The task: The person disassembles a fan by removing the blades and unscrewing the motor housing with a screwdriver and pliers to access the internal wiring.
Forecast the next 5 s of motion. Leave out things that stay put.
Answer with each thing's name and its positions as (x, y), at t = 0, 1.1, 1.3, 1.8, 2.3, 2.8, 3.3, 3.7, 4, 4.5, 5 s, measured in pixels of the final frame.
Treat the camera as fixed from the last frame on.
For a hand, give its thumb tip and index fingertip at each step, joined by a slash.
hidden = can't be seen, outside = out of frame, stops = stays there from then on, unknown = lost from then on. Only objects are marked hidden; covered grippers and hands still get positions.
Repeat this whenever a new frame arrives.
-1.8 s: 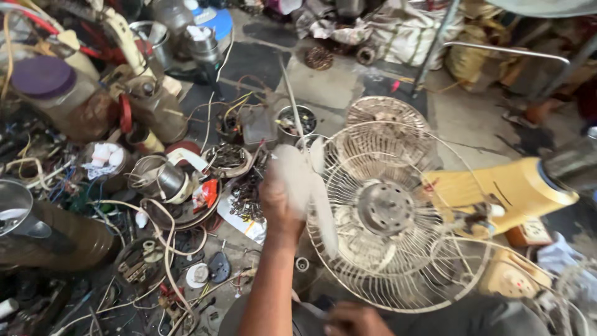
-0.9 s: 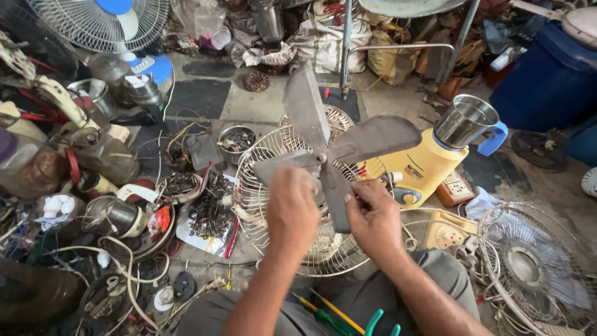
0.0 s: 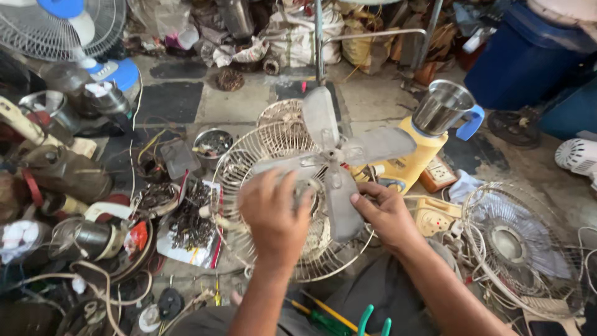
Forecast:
grey four-blade fan propeller: (334, 157) (334, 173) (337, 163) (321, 171) (314, 174) (324, 178) (284, 163) (305, 174) (296, 165) (308, 177) (320, 173)
left hand: (315, 185)/(294, 167) (120, 168)/(123, 166) (201, 179)/(191, 174) (327, 199)/(319, 200) (321, 205)/(319, 215) (317, 207)/(318, 197) (292, 193)/(282, 177) (311, 207)/(309, 193) (302, 205)/(293, 185) (303, 206)/(299, 176) (320, 210)/(315, 207)
right hand: (353, 196)/(346, 189) (346, 208)/(345, 199) (350, 206)/(342, 196) (339, 211)/(332, 202) (335, 184)/(328, 169) (371, 159)/(371, 158) (537, 133)/(532, 128) (323, 182)/(327, 176) (370, 145)/(373, 143) outside (358, 183)/(364, 176)

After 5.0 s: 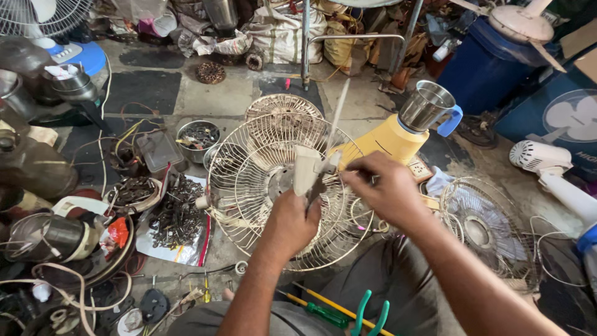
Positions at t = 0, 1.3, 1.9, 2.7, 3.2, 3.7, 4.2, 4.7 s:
grey four-blade fan propeller: (319, 166) (288, 176) (297, 158) (281, 152) stops
left hand: (320, 203)/(314, 200) (294, 190)/(288, 172) (292, 189)/(287, 159) (274, 182)/(265, 153) (272, 181)/(265, 152) (275, 184)/(268, 153) stops
right hand: (358, 176)/(362, 169) (338, 166)/(334, 159) (314, 165)/(314, 158) (290, 163)/(295, 155) (289, 159)/(292, 154) (291, 162)/(298, 158) (293, 164)/(299, 158) (296, 164)/(301, 156)

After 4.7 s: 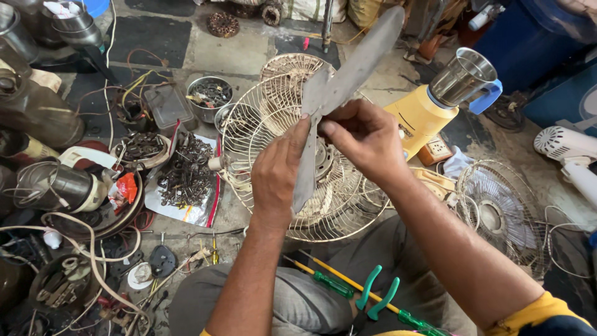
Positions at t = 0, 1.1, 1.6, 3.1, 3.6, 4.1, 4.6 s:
grey four-blade fan propeller: (316, 115) (320, 117) (321, 116) (179, 255) stops
cream table fan with rear wire guard: (312, 159) (312, 159) (312, 159) (334, 174) (334, 159) (339, 155) (328, 157)
left hand: (305, 150)/(303, 115) (309, 149)/(307, 117) (306, 149)/(306, 116) (165, 277)/(151, 275) (300, 182)/(289, 175) (304, 167)/(311, 173) (297, 151)/(289, 149)
right hand: (327, 128)/(333, 120) (334, 127)/(336, 122) (335, 127)/(335, 121) (372, 137)/(369, 134) (362, 81)/(359, 90) (358, 69)/(368, 91) (360, 73)/(364, 88)

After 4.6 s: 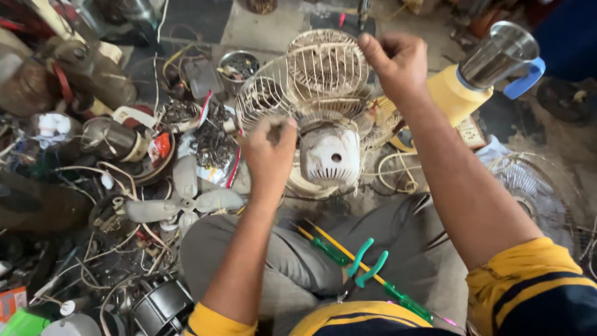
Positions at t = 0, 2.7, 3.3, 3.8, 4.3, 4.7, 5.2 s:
cream table fan with rear wire guard: (315, 126) (322, 106) (318, 103) (318, 97) (321, 102) (318, 100) (313, 104)
white vented motor cover: (330, 156) (352, 120) (351, 119) (355, 115) (356, 117) (351, 115) (388, 150)
red-handled scissors: hidden hidden (527, 215) (315, 142) (336, 199) (319, 195) (319, 195)
left hand: (289, 119)/(284, 117) (288, 57)/(280, 81) (289, 57)/(283, 80) (289, 55)/(285, 78) (282, 50)/(280, 70) (261, 40)/(262, 65) (244, 29)/(238, 61)

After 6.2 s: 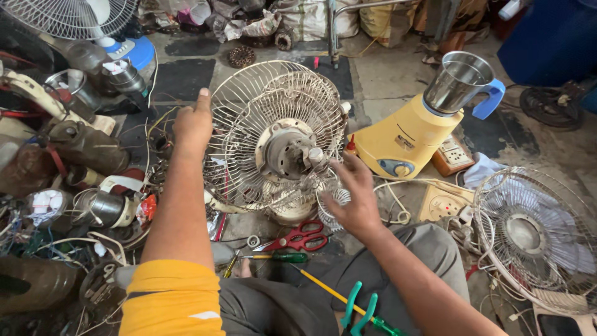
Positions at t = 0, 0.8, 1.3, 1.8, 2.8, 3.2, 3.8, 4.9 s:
left hand: (205, 90)/(204, 114) (202, 92)/(205, 117) (205, 92)/(191, 113) (201, 90)/(201, 115) (205, 93)/(195, 113) (204, 95)/(202, 120) (202, 94)/(204, 112) unknown
right hand: (327, 194)/(332, 165) (354, 185)/(343, 173) (368, 213)/(361, 209) (304, 261)/(298, 250) (324, 160)/(323, 127) (355, 147)/(358, 123) (308, 275)/(299, 257) (331, 266)/(324, 252)

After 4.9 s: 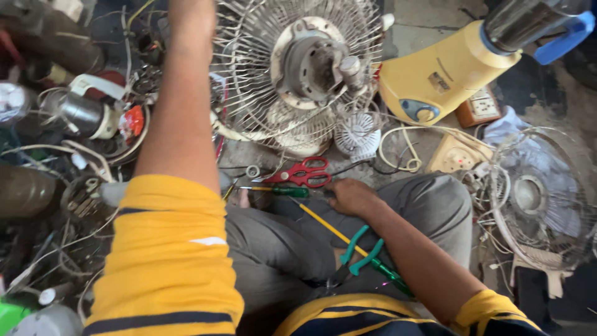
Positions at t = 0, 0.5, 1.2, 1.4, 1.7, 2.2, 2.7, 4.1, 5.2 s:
cream table fan with rear wire guard: hidden (308, 72) (308, 69) (308, 69) (306, 66) (306, 71) (308, 69) (298, 66) (296, 67)
teal-handled long-nose pliers: (354, 259) (354, 259) (371, 265) (423, 209) (467, 226) (442, 210) (436, 206) (449, 204) (448, 208)
right hand: (330, 203)/(324, 189) (325, 204)/(320, 191) (372, 236)/(373, 229) (453, 186)/(443, 185) (450, 225)/(433, 207) (424, 202)/(409, 187) (418, 197)/(398, 181) (415, 198)/(406, 188) (410, 198)/(397, 180)

